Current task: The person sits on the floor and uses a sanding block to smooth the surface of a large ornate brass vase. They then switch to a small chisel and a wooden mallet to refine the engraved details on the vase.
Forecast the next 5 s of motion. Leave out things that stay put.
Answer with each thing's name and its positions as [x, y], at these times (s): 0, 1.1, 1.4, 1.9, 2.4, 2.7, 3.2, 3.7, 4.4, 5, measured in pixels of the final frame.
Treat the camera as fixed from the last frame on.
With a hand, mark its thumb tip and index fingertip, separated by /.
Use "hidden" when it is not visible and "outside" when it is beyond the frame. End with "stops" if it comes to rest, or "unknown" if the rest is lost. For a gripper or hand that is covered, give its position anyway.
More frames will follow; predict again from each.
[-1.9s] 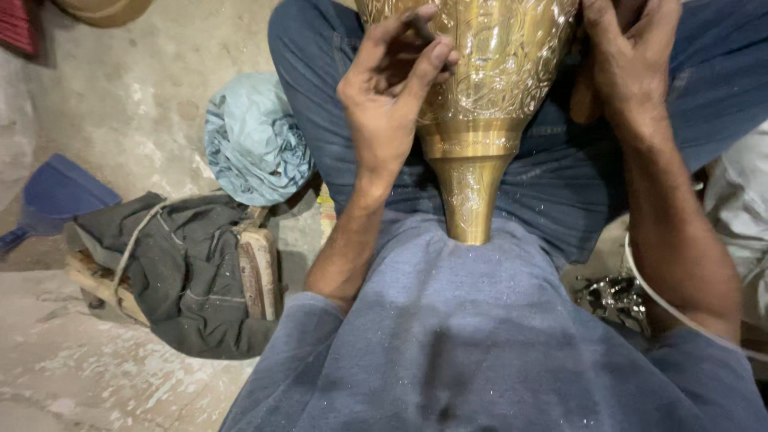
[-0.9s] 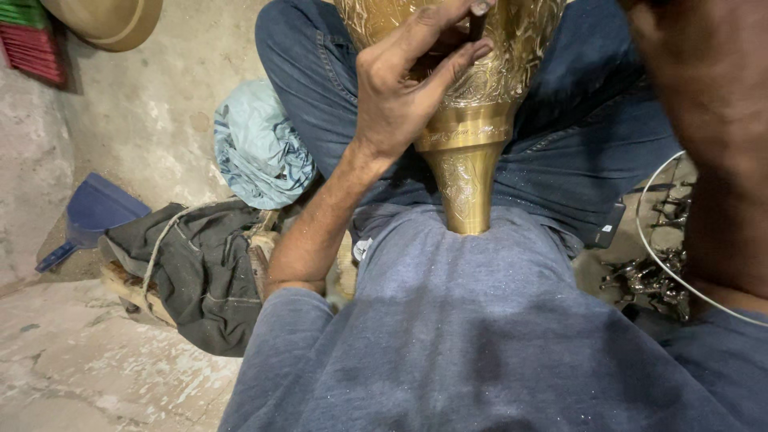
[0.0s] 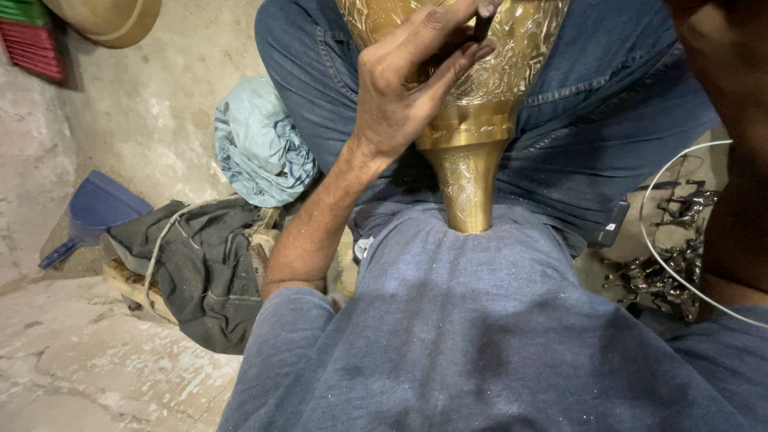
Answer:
small dark metal chisel: [482, 25] [484, 26] [486, 24] [486, 23] [487, 22] [489, 22] [490, 23] [494, 21] [500, 18] [478, 30]
wooden block mallet: hidden hidden hidden hidden hidden [602, 6] outside [574, 7] [658, 10] outside
left hand: [477, 59]/[476, 11] [482, 56]/[475, 5] [474, 53]/[472, 3] [476, 54]/[475, 8] [474, 52]/[476, 7] [473, 53]/[474, 5] [474, 50]/[481, 9] [480, 50]/[484, 4] [486, 51]/outside [485, 46]/outside
right hand: [717, 37]/[698, 17] [658, 42]/[672, 8] [657, 31]/outside [681, 10]/outside [681, 33]/[699, 2] [641, 42]/[656, 3] [654, 27]/outside [650, 32]/outside [640, 28]/[650, 8] [636, 7]/outside

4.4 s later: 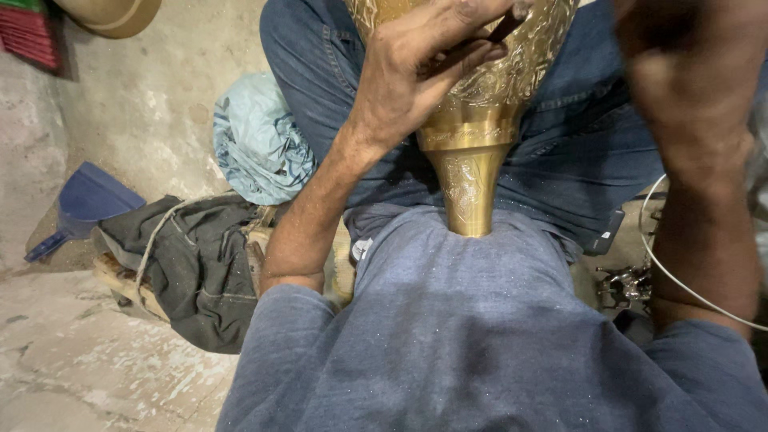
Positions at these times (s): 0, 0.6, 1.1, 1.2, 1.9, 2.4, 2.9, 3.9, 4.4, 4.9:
small dark metal chisel: [508, 25] [486, 36] [499, 29] [492, 26] [485, 13] [483, 16] hidden hidden [477, 19] [474, 14]
wooden block mallet: [660, 24] [587, 7] outside outside outside outside outside outside outside outside
left hand: [492, 57]/outside [492, 52]/outside [483, 58]/[499, 6] [486, 58]/[495, 7] [478, 47]/outside [475, 51]/outside [478, 48]/outside [475, 53]/[473, 1] [470, 49]/outside [468, 46]/outside
right hand: [642, 41]/[653, 21] [641, 21]/outside outside outside outside outside outside outside outside outside

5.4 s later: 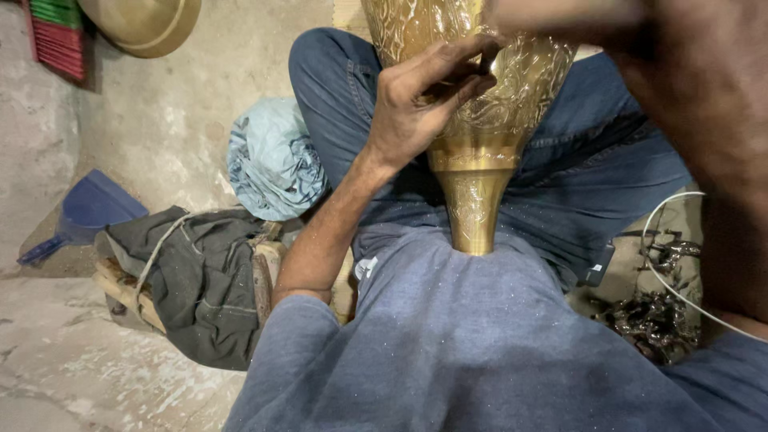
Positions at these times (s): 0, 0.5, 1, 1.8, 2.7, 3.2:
wooden block mallet: [576, 14] [559, 30] [557, 28] [572, 14] [570, 8] [545, 29]
right hand: [603, 32]/outside [620, 27]/outside [621, 40]/[631, 11] [620, 36]/[630, 2] [602, 25]/outside [603, 25]/outside

